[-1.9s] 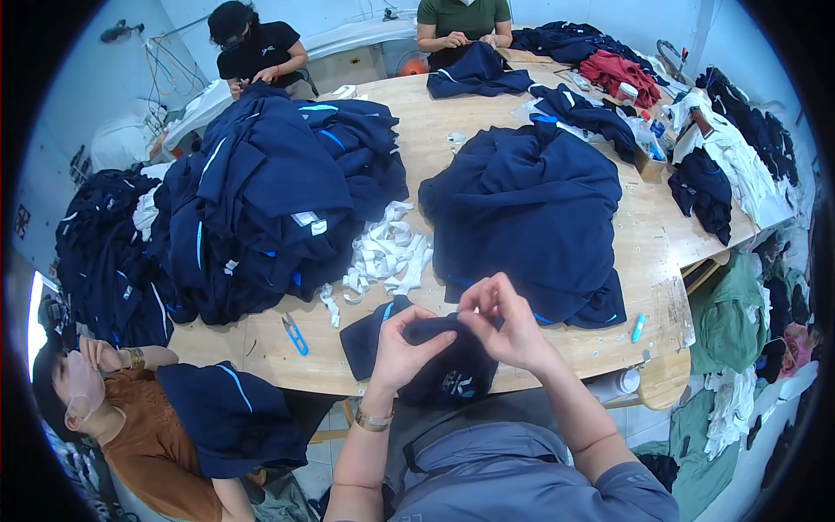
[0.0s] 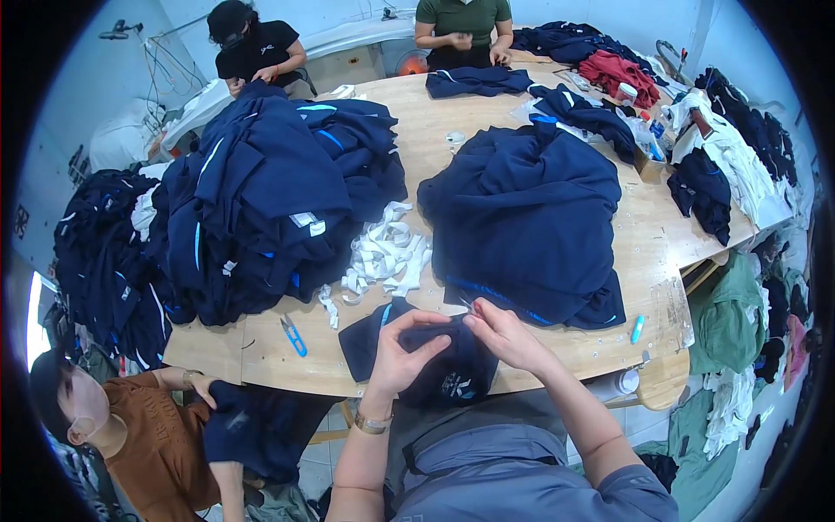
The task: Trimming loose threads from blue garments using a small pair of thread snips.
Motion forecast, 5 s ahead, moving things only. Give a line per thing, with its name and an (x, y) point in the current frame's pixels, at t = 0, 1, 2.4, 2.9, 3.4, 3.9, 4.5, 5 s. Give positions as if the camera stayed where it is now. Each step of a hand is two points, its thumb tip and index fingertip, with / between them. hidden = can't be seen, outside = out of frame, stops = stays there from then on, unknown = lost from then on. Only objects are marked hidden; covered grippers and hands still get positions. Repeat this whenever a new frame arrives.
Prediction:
navy shirt with light blue trim: (424, 359) (427, 355) (428, 363) (428, 363) (444, 342) (466, 337) (462, 343) (458, 347)
red thread snips: (470, 308) (465, 303) (471, 333) (477, 324) (537, 291) (565, 291) (524, 315) (492, 322)
left hand: (447, 341)/(449, 318) (459, 350)/(459, 329) (455, 345)/(445, 323) (456, 347)/(447, 320) (453, 341)/(442, 315) (472, 319)/(471, 304) (462, 318)/(447, 314) (467, 332)/(450, 322)
right hand: (465, 319)/(480, 321) (460, 318)/(457, 319) (470, 346)/(490, 332) (472, 340)/(487, 328) (512, 293)/(530, 297) (538, 298)/(556, 306) (508, 324)/(521, 318) (485, 336)/(507, 323)

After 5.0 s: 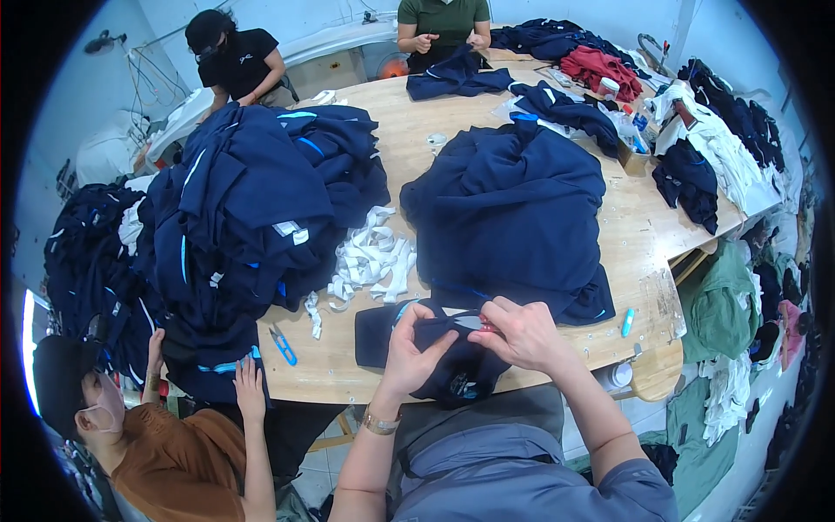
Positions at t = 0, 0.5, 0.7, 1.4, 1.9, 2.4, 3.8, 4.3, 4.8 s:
navy shirt with light blue trim: (446, 350) (446, 352) (444, 347) (457, 335) (456, 341) (456, 341) (456, 345) (458, 345) (457, 332)
red thread snips: (479, 324) (488, 315) (480, 303) (531, 295) (507, 308) (502, 298) (487, 317) (482, 319) (490, 377)
left hand: (454, 334)/(437, 326) (458, 338)/(439, 329) (473, 341)/(450, 314) (471, 335)/(465, 309) (434, 324)/(432, 306) (442, 330)/(433, 309) (448, 332)/(442, 312) (455, 327)/(445, 325) (447, 321)/(433, 317)
right hand: (473, 337)/(494, 323) (477, 329)/(494, 318) (468, 327)/(489, 311) (497, 311)/(528, 301) (480, 320)/(502, 308) (490, 313)/(513, 309) (484, 334)/(511, 317) (462, 321)/(468, 303) (475, 394)/(472, 376)

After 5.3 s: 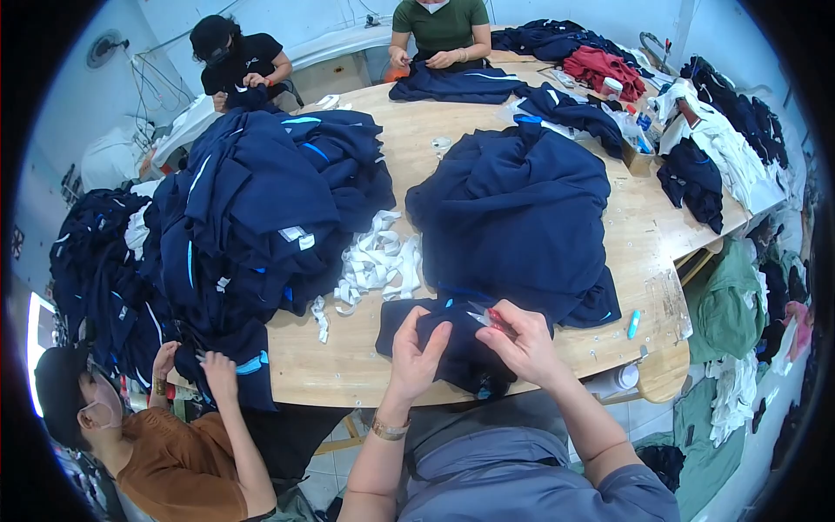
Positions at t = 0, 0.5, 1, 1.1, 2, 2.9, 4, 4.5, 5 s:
red thread snips: (489, 318) (481, 330) (468, 370) (474, 382) (482, 331) (478, 335) (509, 310) (487, 329) (493, 328)
left hand: (448, 325)/(442, 325) (459, 335)/(446, 332) (457, 334)/(449, 321) (456, 333)/(448, 322) (457, 340)/(453, 328) (465, 345)/(462, 330) (455, 339)/(452, 324) (456, 344)/(455, 327) (462, 347)/(459, 330)
right hand: (477, 333)/(499, 330) (471, 328)/(463, 312) (474, 361)/(463, 342) (471, 383)/(466, 355) (478, 346)/(510, 332) (473, 355)/(503, 335) (498, 322)/(507, 318) (483, 342)/(507, 333) (487, 340)/(513, 331)

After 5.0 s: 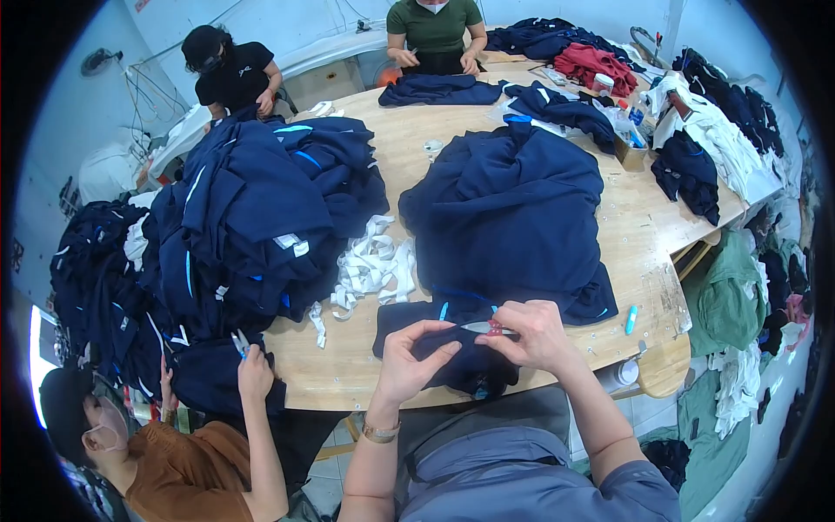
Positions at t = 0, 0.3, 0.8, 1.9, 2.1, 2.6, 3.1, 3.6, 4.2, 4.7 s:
navy shirt with light blue trim: (457, 352) (456, 350) (487, 335) (488, 327) (485, 335) (479, 328) (487, 330) (464, 325) (437, 338) (440, 325)
red thread snips: (487, 328) (497, 300) (595, 264) (613, 238) (609, 243) (586, 264) (600, 283) (578, 274) (515, 297) (502, 214)
left hand: (456, 347)/(453, 330) (473, 346)/(459, 319) (475, 341)/(475, 323) (479, 352)/(464, 334) (437, 326)/(431, 316) (457, 321)/(448, 325) (478, 351)/(478, 348) (412, 315)/(405, 314) (443, 333)/(453, 331) (406, 354)/(380, 285)
right hand: (481, 339)/(506, 330) (480, 332)/(501, 314) (545, 283)/(575, 280) (564, 246)/(589, 249) (573, 243)/(587, 248) (563, 267)/(576, 266) (581, 277)/(590, 277) (556, 273)/(570, 275) (487, 313)/(505, 313) (486, 268)/(498, 244)

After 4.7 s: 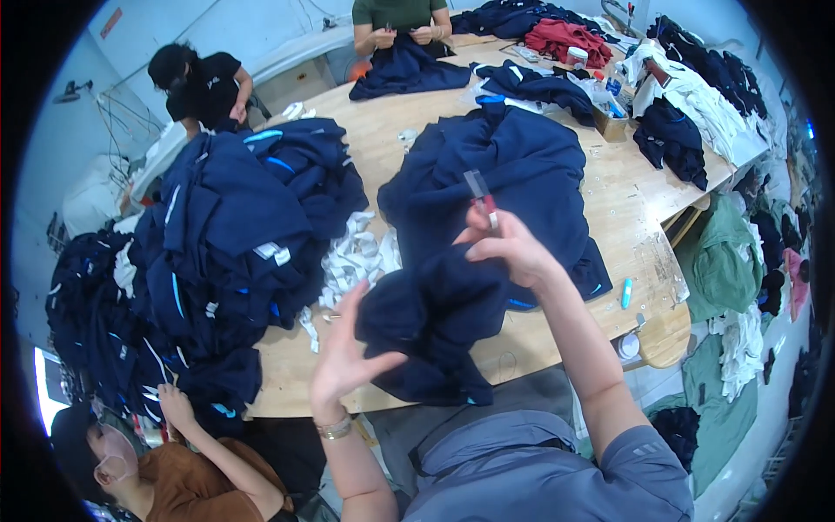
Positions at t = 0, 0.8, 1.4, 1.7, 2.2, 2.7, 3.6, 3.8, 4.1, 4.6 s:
navy shirt with light blue trim: (431, 320) (377, 298) (370, 261) (365, 300) (369, 319) (392, 317) (395, 319) (388, 321) (392, 315) (399, 316)
red thread snips: (483, 200) (443, 237) (455, 100) (315, 382) (411, 262) (457, 232) (474, 280) (467, 279) (485, 245) (485, 233)
left hand: (400, 352)/(366, 285) (299, 243)/(328, 230) (312, 250)/(298, 242) (342, 255)/(353, 237) (341, 279)/(332, 257) (310, 328)/(297, 315) (384, 355)/(380, 354) (316, 378)/(331, 367) (408, 287)/(402, 261) (402, 364)/(393, 353)
right hand: (472, 257)/(482, 231) (418, 251)/(435, 253) (412, 126)/(435, 122) (331, 375)/(312, 365) (403, 287)/(409, 262) (433, 263)/(449, 250) (461, 295)/(472, 285) (457, 295)/(468, 283) (454, 278)/(473, 267) (459, 268)/(485, 261)

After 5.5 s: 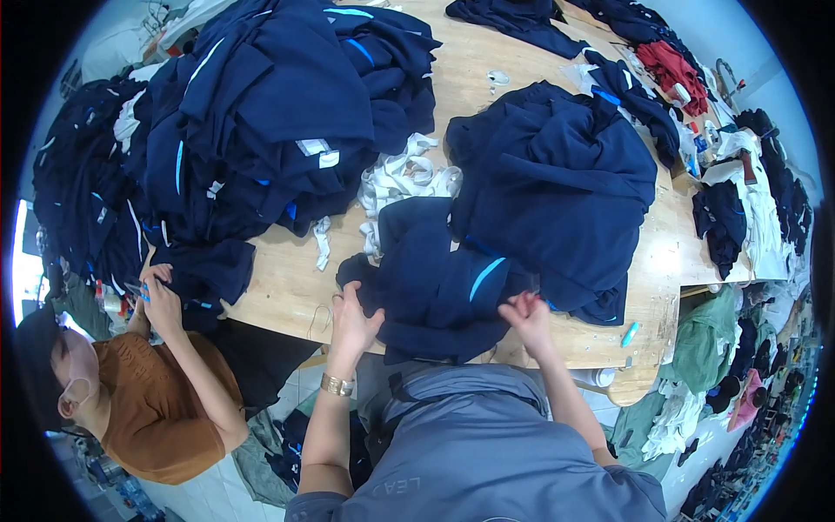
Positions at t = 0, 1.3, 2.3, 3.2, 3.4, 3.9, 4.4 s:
navy shirt with light blue trim: (431, 287) (442, 274) stops
red thread snips: (527, 298) (526, 219) (488, 266) (493, 248) (517, 240) (462, 273) (519, 224)
left hand: (379, 311)/(356, 289) (418, 263)/(423, 274) (428, 247)/(429, 254) (429, 245)/(431, 252) (419, 244)/(425, 248) (422, 247)/(429, 253) (425, 240)/(432, 243)
right hand: (501, 308)/(518, 312) (512, 227)/(525, 221) (466, 270)/(481, 271) (460, 267)/(478, 266) (481, 265)/(507, 261) (456, 291)/(485, 278) (488, 244)/(501, 247)

